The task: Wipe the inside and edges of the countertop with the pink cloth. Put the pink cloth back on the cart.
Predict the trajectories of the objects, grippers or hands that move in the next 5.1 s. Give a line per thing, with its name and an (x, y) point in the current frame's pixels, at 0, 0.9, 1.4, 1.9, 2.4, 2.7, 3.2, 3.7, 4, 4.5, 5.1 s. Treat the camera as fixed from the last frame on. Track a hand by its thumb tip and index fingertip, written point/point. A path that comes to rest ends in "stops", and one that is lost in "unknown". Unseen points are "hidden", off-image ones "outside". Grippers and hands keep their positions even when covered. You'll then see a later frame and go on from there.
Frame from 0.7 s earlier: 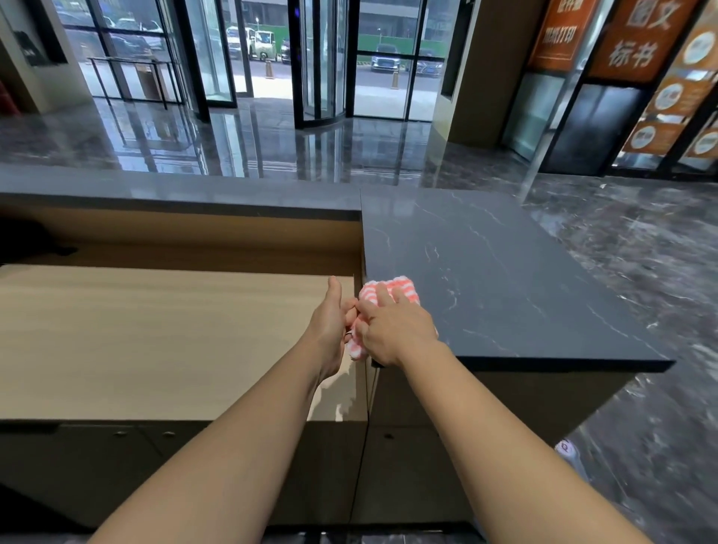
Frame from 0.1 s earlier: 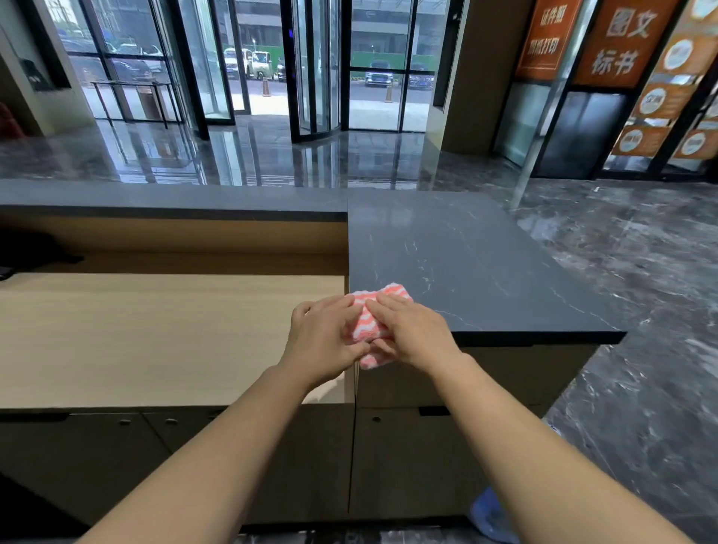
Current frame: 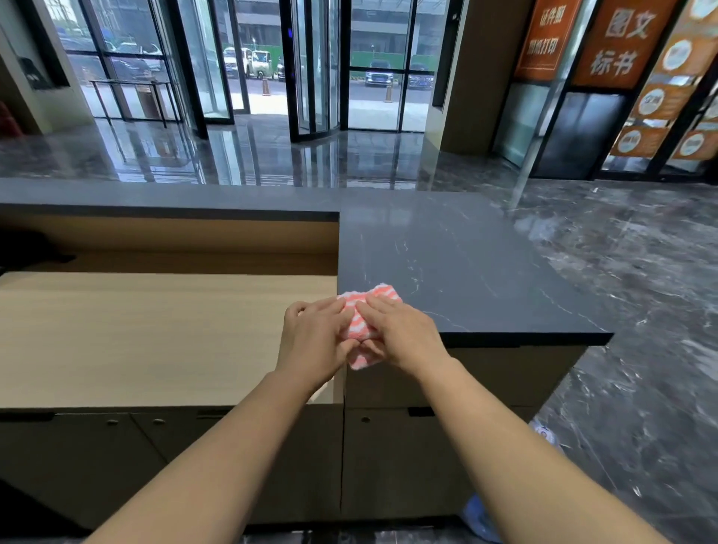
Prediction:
pink and white striped cloth: (365, 321) (566, 322) (594, 323) (537, 322) (455, 323) (473, 327) (569, 367) outside outside hidden outside
left hand: (360, 333)/(358, 306) (566, 326)/(548, 326) (598, 325)/(575, 327) (531, 324)/(508, 330) (443, 310)/(427, 310) (445, 303)/(439, 302) (560, 331)/(567, 300) outside outside unknown
right hand: (360, 339)/(352, 299) (568, 332)/(548, 297) (597, 333)/(577, 297) (535, 330)/(521, 298) (456, 335)/(453, 309) (503, 326)/(526, 310) (581, 360)/(585, 365) outside outside unknown

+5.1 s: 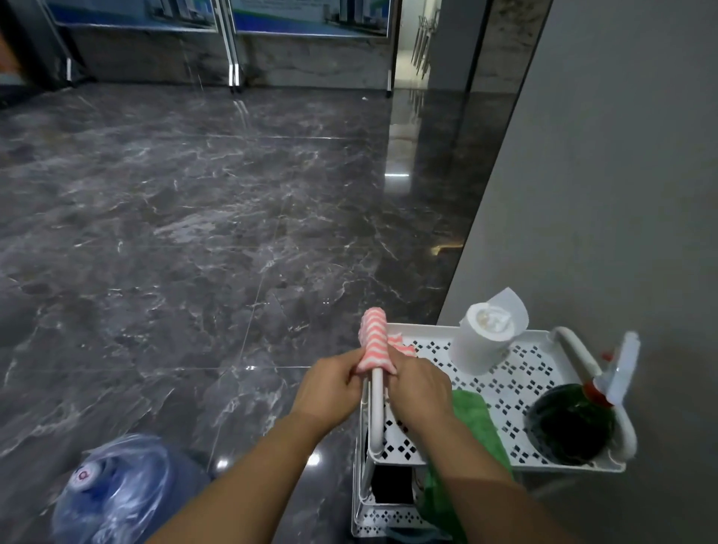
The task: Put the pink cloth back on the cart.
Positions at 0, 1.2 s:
left hand: (358, 374)/(379, 357) (365, 314)/(391, 342)
right hand: (383, 360)/(376, 343) (387, 313)/(352, 333)

